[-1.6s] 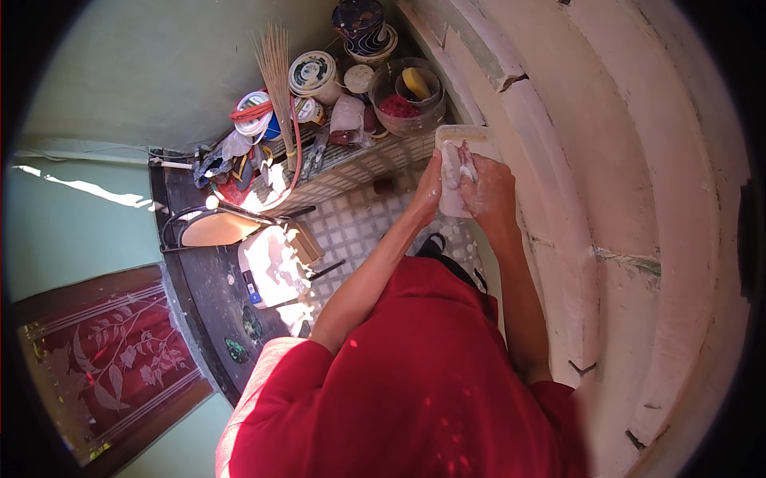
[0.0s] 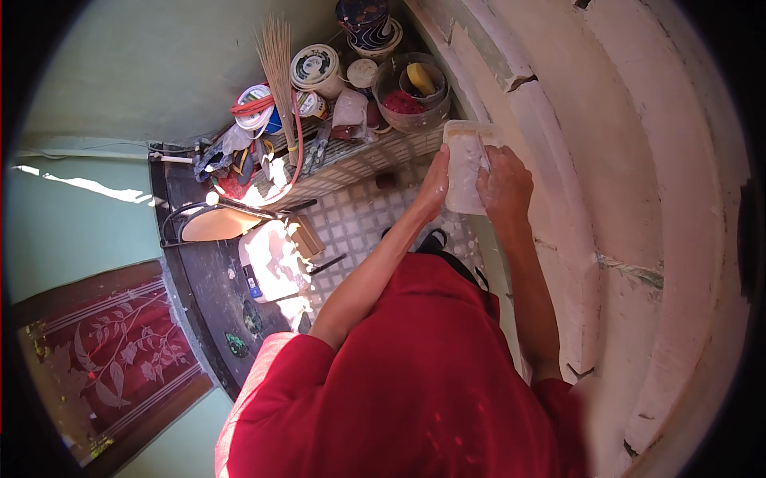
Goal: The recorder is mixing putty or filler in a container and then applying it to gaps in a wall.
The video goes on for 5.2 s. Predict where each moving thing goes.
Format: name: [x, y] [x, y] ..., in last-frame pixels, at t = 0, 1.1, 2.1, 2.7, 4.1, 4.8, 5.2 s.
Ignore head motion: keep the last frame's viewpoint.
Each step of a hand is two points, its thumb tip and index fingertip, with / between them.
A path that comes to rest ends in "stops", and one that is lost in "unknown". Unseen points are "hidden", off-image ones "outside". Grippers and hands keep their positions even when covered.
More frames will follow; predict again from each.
rectangular plastic putty container: [470, 167] [469, 168] [468, 158] [459, 137] [454, 119] [450, 113] [446, 116]
red putty scraper: [483, 159] [471, 168] [479, 146] [484, 117] [451, 100] [472, 88] [443, 95]
left hand: [441, 146]/[463, 149] [441, 149]/[459, 152] [441, 134]/[461, 137] [427, 110]/[449, 120] [428, 89]/[448, 101] [421, 86]/[444, 99] [419, 91]/[441, 103]
right hand: [484, 170]/[486, 156] [476, 180]/[478, 166] [481, 159]/[485, 149] [479, 131]/[483, 126] [449, 113]/[453, 106] [468, 100]/[474, 96] [441, 106]/[447, 100]

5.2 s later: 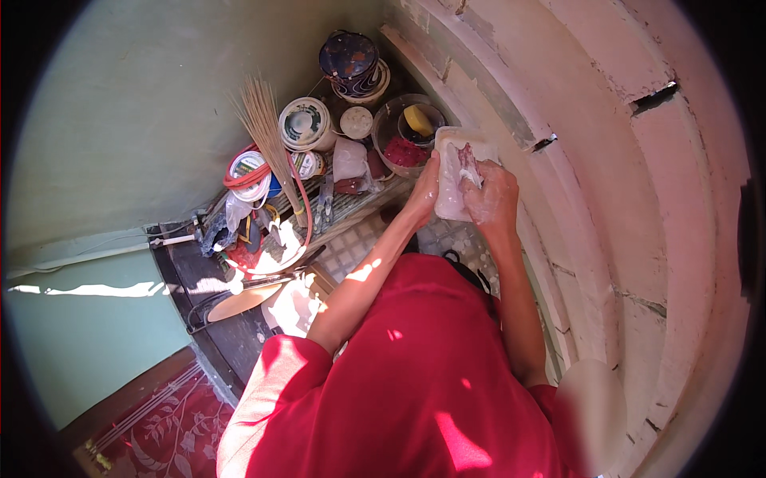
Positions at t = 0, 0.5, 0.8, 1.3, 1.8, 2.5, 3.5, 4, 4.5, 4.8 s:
rectangular plastic putty container: [462, 173] [460, 172] [457, 169] [457, 169] [459, 165] [462, 169] [457, 169] [448, 164] [445, 167] [441, 164]
red putty scraper: [467, 166] [472, 164] [486, 154] [462, 161] [456, 158] [474, 162] [462, 160] [475, 155] [448, 162] [445, 158]
left hand: [433, 153]/[453, 156] [428, 153]/[449, 154] [425, 150]/[445, 153] [426, 150]/[446, 153] [428, 146]/[449, 149] [431, 150]/[450, 151] [426, 150]/[445, 152] [414, 146]/[435, 148] stops
right hand: [467, 180]/[470, 170] [471, 176]/[474, 166] [486, 169]/[488, 160] [465, 174]/[466, 165] [459, 168]/[461, 161] [474, 174]/[478, 165] [464, 173]/[467, 166] [479, 168]/[481, 159] [450, 175]/[453, 165] [451, 169]/[454, 160]

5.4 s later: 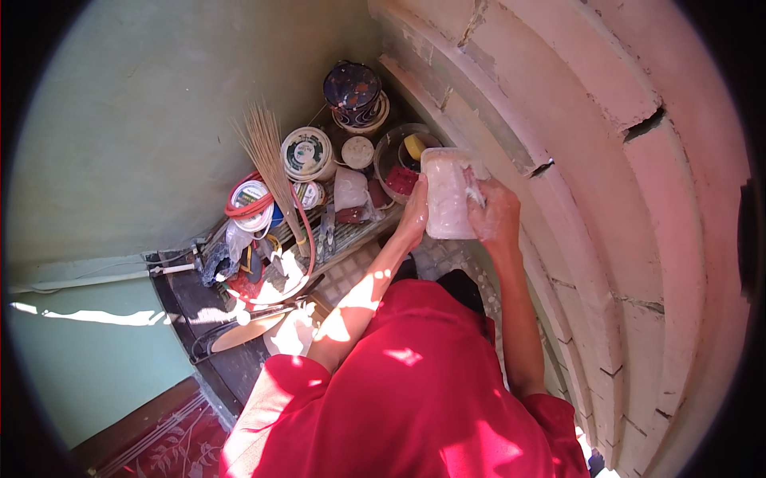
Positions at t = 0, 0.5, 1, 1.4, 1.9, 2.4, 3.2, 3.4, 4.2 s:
red putty scraper: [470, 185] [474, 181] [487, 180] [477, 195] [461, 188] [460, 182] [456, 165] [449, 168] [471, 163]
left hand: [418, 178]/[434, 179] [420, 175]/[437, 176] [432, 178]/[453, 176] [432, 188]/[452, 185] [427, 179]/[446, 179] [420, 171]/[436, 174] [418, 162]/[435, 166] stops
right hand: [474, 199]/[477, 190] [475, 197]/[476, 186] [492, 193]/[492, 185] [482, 203]/[482, 194] [463, 199]/[464, 190] [466, 183]/[465, 179] [460, 176]/[461, 165] [453, 177]/[455, 171] [472, 174]/[476, 166]

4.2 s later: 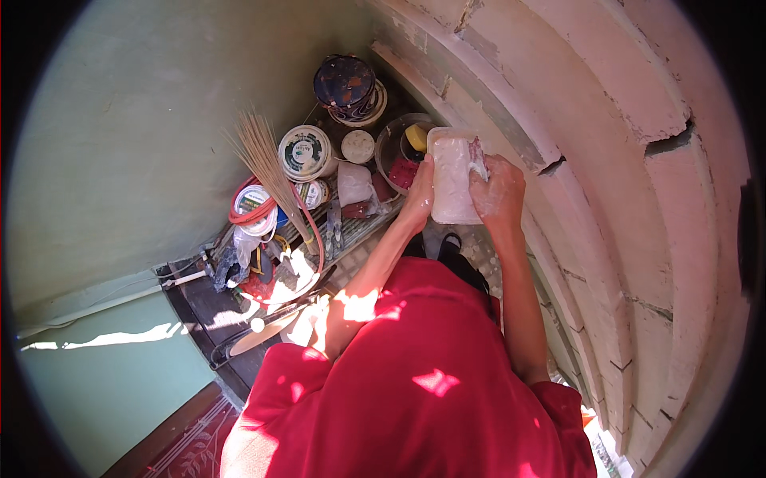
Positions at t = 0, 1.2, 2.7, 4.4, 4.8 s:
rectangular plastic putty container: [457, 176] [458, 175] [462, 165] [453, 137] [448, 141]
red putty scraper: [476, 160] [482, 163] [477, 156] [474, 125] [475, 130]
left hand: [424, 157]/[443, 158] [425, 155]/[441, 158] [427, 145]/[444, 149] [412, 119]/[433, 124] [410, 124]/[429, 127]
right hand: [478, 173]/[482, 163] [485, 175]/[488, 166] [484, 165]/[484, 159] [486, 148]/[482, 131] [483, 150]/[483, 133]

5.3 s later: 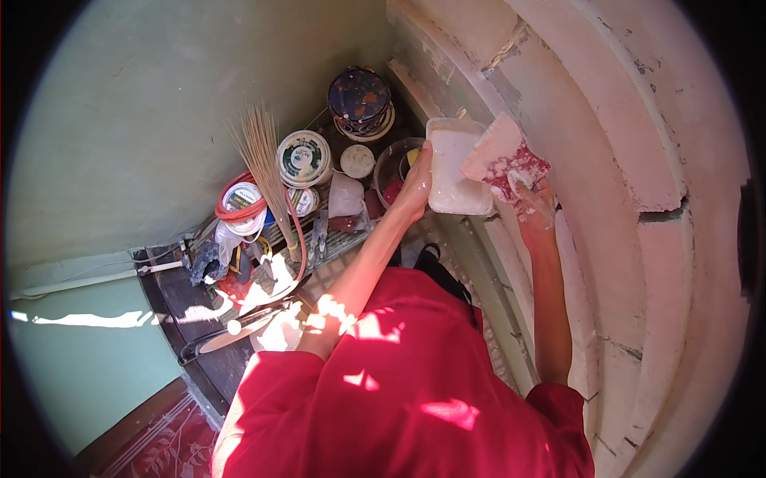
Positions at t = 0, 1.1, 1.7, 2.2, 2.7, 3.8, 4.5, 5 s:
rectangular plastic putty container: [458, 167] [445, 180] [426, 189] [432, 195] [437, 200] [432, 218] stops
red putty scraper: [506, 161] [523, 68] [527, 92] [530, 89] [519, 81] [527, 83] [515, 76] [522, 75]
left hand: [424, 145]/[440, 149] [408, 161]/[428, 163] [390, 173]/[413, 172] [395, 179]/[417, 178] [402, 179]/[421, 183] [402, 197]/[418, 202] stops
right hand: [512, 178]/[513, 163] [529, 96]/[513, 75] [532, 117]/[524, 95] [534, 121]/[528, 109] [526, 114]/[517, 94] [530, 127]/[526, 115] [515, 115]/[512, 107] [521, 115]/[519, 111]

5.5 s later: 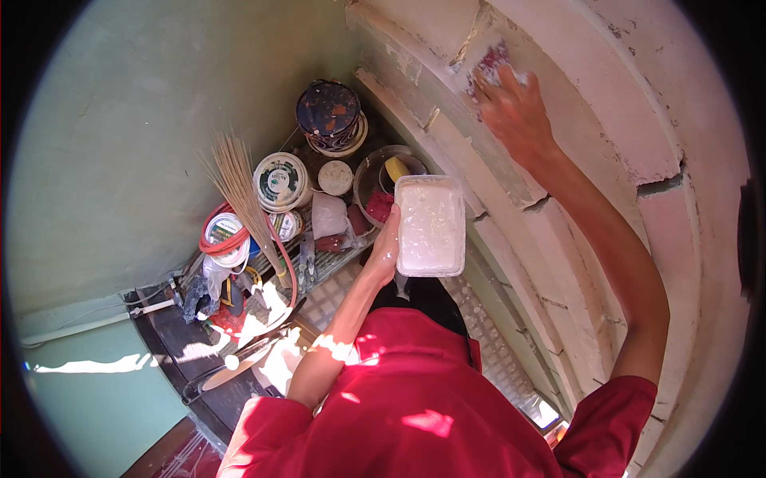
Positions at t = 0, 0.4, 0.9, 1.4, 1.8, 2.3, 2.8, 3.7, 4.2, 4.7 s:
rectangular plastic putty container: [430, 226] [430, 227] [436, 227] [424, 224] [415, 218] [419, 219] [418, 210] [417, 209] stops
red putty scraper: [486, 67] [527, 94] [487, 49] [482, 94] [484, 67] [517, 101] [501, 91] [492, 73] [506, 104] [512, 112]
left hand: [392, 207]/[414, 210] [395, 206]/[416, 210] [399, 205]/[420, 209] [389, 203]/[411, 206] [378, 203]/[396, 205] [382, 200]/[401, 205] [384, 191]/[399, 197] [379, 191]/[395, 197] stops
right hand: [495, 106]/[484, 90] [531, 136]/[523, 114] [496, 96]/[486, 80] [515, 128]/[510, 98] [480, 93]/[493, 100] [507, 121]/[520, 131] [492, 115]/[505, 123] [491, 108]/[501, 111] [503, 127]/[510, 118] [509, 136]/[517, 134]

